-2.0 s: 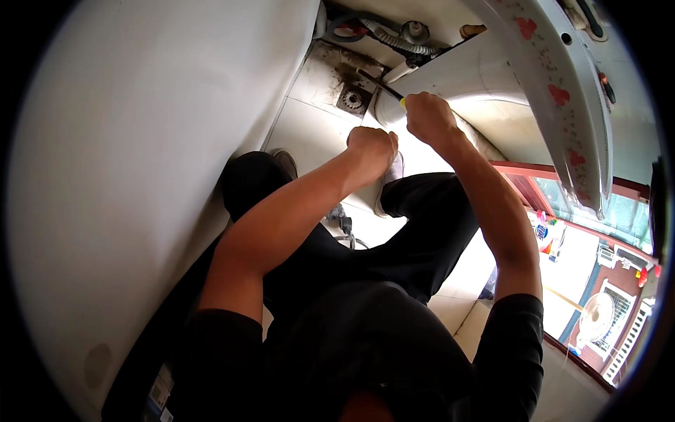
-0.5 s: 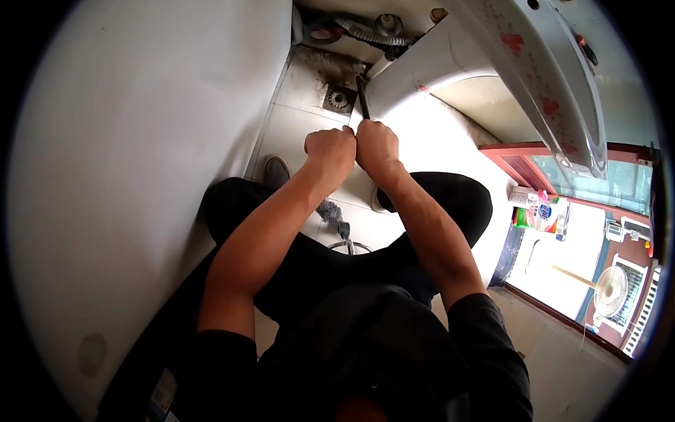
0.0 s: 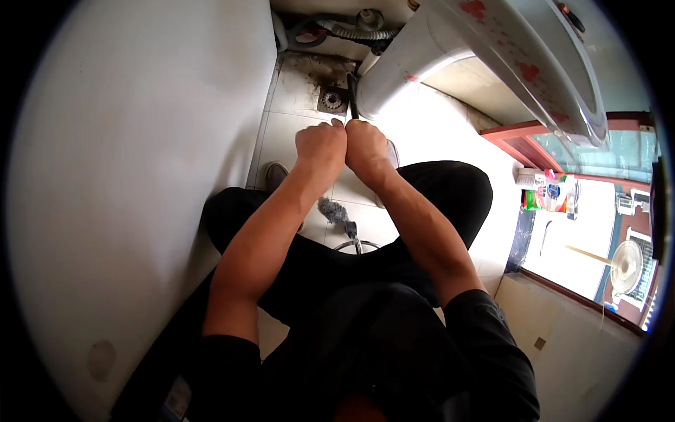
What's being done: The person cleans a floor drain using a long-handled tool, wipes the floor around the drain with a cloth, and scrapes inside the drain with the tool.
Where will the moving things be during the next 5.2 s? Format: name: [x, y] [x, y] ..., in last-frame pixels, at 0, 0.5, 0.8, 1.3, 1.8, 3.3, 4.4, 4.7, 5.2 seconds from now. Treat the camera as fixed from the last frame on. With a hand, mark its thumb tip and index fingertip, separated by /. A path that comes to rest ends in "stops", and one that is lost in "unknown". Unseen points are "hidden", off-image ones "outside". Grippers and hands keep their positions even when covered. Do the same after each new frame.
long scraper with black shaft and yellow handle: [354, 112] [359, 110] [359, 114] [361, 123] [375, 131] [367, 139] [361, 129] [357, 122] [354, 129]
left hand: [331, 142]/[333, 130] [335, 142]/[337, 133] [336, 138]/[339, 128] [352, 154]/[362, 131] [372, 166]/[387, 140] [372, 153]/[378, 158] [345, 127]/[353, 143] [330, 120]/[340, 138] [345, 109]/[345, 122]
right hand: [351, 140]/[353, 140] [354, 137]/[357, 137] [350, 141]/[359, 137] [366, 157]/[369, 149] [389, 157]/[389, 150] [376, 174]/[379, 158] [354, 155]/[361, 151] [348, 147]/[352, 146] [345, 154]/[351, 151]

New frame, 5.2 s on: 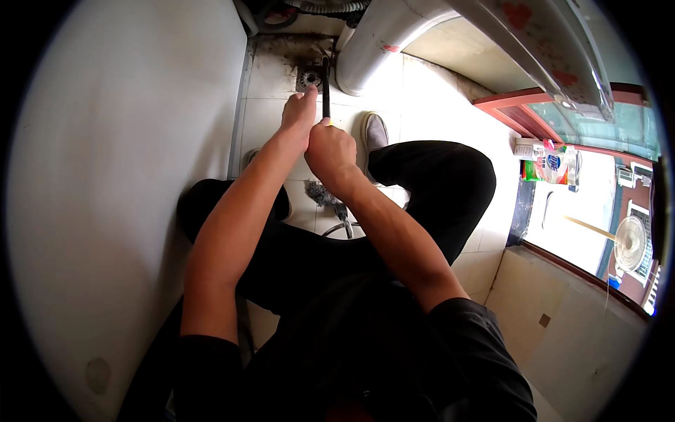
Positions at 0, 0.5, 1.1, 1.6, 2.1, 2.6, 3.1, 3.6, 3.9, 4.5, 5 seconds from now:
long scraper with black shaft and yellow handle: [326, 110] [328, 114] [314, 115] [321, 126] [306, 113] [294, 113] [303, 102] [302, 87] [298, 79] [286, 75] [287, 74]
left hand: [313, 89]/[317, 103] [310, 90]/[309, 99] [337, 120]/[339, 133] [331, 133]/[333, 143] [317, 124]/[315, 129] [296, 125]/[294, 127] [309, 119]/[306, 119] [307, 106]/[308, 106] [297, 96]/[298, 99] [284, 83]/[285, 91] [284, 85]/[285, 92]
right hand: [318, 138]/[325, 134] [330, 140]/[334, 131] [339, 140]/[325, 136] [331, 156]/[323, 161] [310, 140]/[301, 148] [284, 136]/[272, 141] [302, 129]/[289, 136] [298, 113]/[285, 120] [288, 100]/[274, 103] [266, 93]/[255, 93] [267, 93]/[256, 95]

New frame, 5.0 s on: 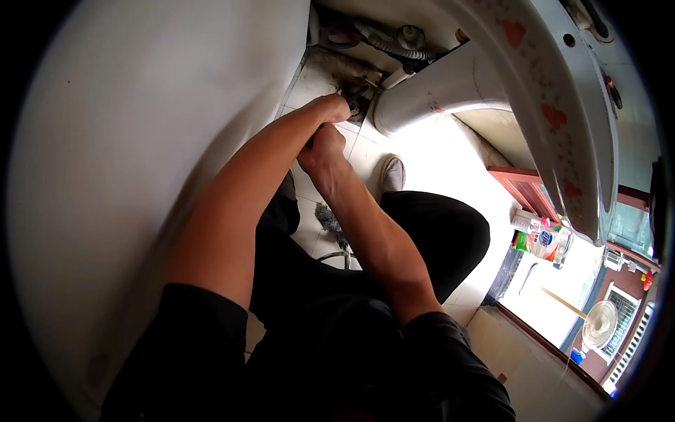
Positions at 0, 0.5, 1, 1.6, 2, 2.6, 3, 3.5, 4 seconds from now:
long scraper with black shaft and yellow handle: [344, 105] [339, 104] [335, 107] [354, 116] [379, 148] [376, 145] [374, 142] [372, 141] [352, 127]
left hand: [336, 114]/[333, 120] [332, 113]/[330, 119] [328, 116]/[327, 123] [354, 130]/[350, 130] [389, 153]/[393, 160] [391, 162]/[388, 163] [387, 162]/[387, 163] [381, 152]/[380, 156] [356, 148]/[356, 149]
right hand: [322, 119]/[310, 118] [317, 117]/[307, 114] [316, 119]/[304, 117] [348, 143]/[338, 146] [385, 188]/[385, 188] [383, 188]/[388, 175] [379, 185]/[382, 173] [375, 184]/[378, 177] [331, 166]/[339, 160]

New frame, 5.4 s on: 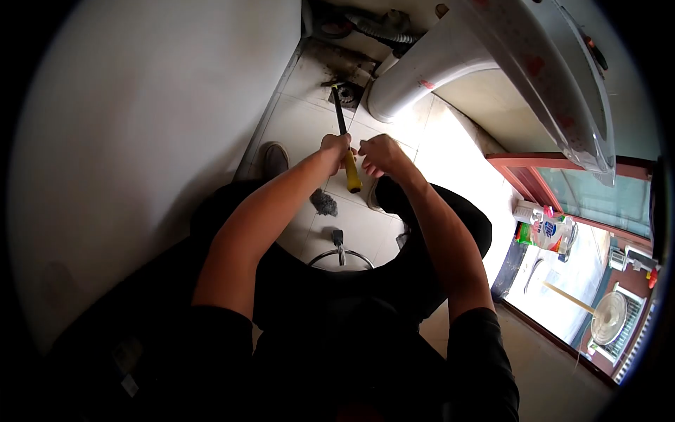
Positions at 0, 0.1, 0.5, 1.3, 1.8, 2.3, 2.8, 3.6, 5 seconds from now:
long scraper with black shaft and yellow handle: [344, 134] [341, 139] [334, 159] [331, 148] [354, 120] [347, 103] [349, 88] [341, 70] [314, 82]
left hand: [350, 136]/[351, 144] [345, 146]/[349, 155] [335, 197]/[337, 199] [339, 234]/[344, 224] [336, 220]/[348, 188] [339, 213]/[348, 187] [344, 192]/[356, 168] [336, 186]/[349, 155] [316, 109]/[310, 91]
right hand: [356, 147]/[359, 157] [350, 145]/[353, 155] [322, 161]/[322, 165] [341, 162]/[342, 148] [358, 124]/[356, 116] [351, 111]/[352, 107] [356, 97]/[354, 87] [351, 78]/[346, 70] [313, 91]/[311, 84]

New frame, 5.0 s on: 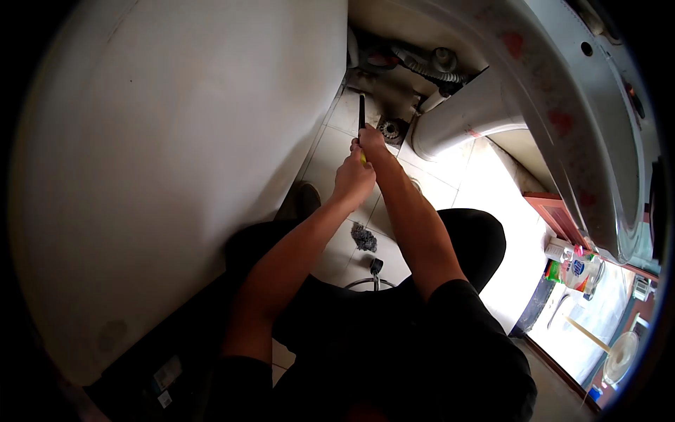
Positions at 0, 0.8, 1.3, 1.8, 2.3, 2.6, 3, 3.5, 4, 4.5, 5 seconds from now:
long scraper with black shaft and yellow handle: [362, 127] [361, 115] [362, 109] [363, 107] [360, 110] [361, 108] [365, 110] [375, 134] [379, 124] [373, 114] [377, 125]
left hand: [366, 164]/[360, 142] [367, 150]/[366, 139] [362, 139]/[368, 137] [364, 141]/[363, 129] [359, 136]/[361, 132] [363, 135]/[361, 129] [366, 145]/[366, 138] [380, 161]/[383, 164] [382, 144]/[389, 151] [369, 136]/[376, 143] [374, 148]/[381, 156]
right hand: [360, 132]/[358, 123] [360, 119]/[361, 109] [361, 116]/[360, 109] [361, 114]/[362, 107] [357, 117]/[358, 111] [357, 116]/[357, 109] [360, 118]/[358, 117] [363, 147]/[367, 150] [373, 128]/[374, 129] [374, 116]/[374, 108] [375, 125]/[379, 115]

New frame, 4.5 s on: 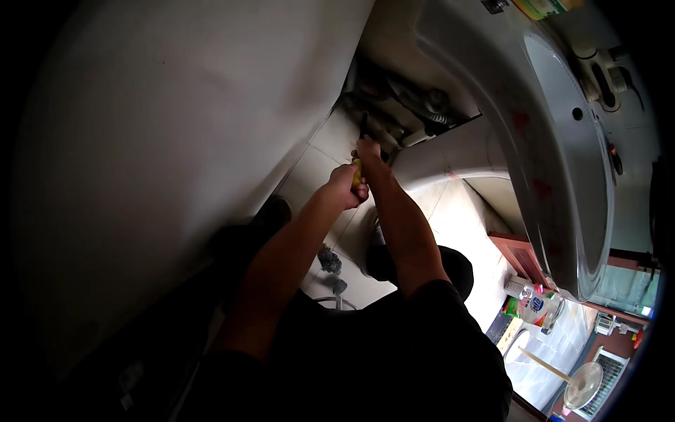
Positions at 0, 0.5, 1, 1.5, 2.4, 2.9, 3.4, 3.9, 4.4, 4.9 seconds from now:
long scraper with black shaft and yellow handle: [362, 142] [363, 154] [358, 145] [361, 154] [366, 181] stops
left hand: [356, 164]/[361, 172] [359, 177]/[365, 185] [359, 175]/[365, 179] [382, 189]/[379, 190] [403, 229]/[378, 203] stops
right hand: [360, 144]/[361, 136] [360, 153]/[365, 144] [356, 149]/[358, 139] [354, 156]/[356, 162] [368, 187]/[376, 176] [368, 187]/[378, 176] [369, 186]/[372, 183] stops

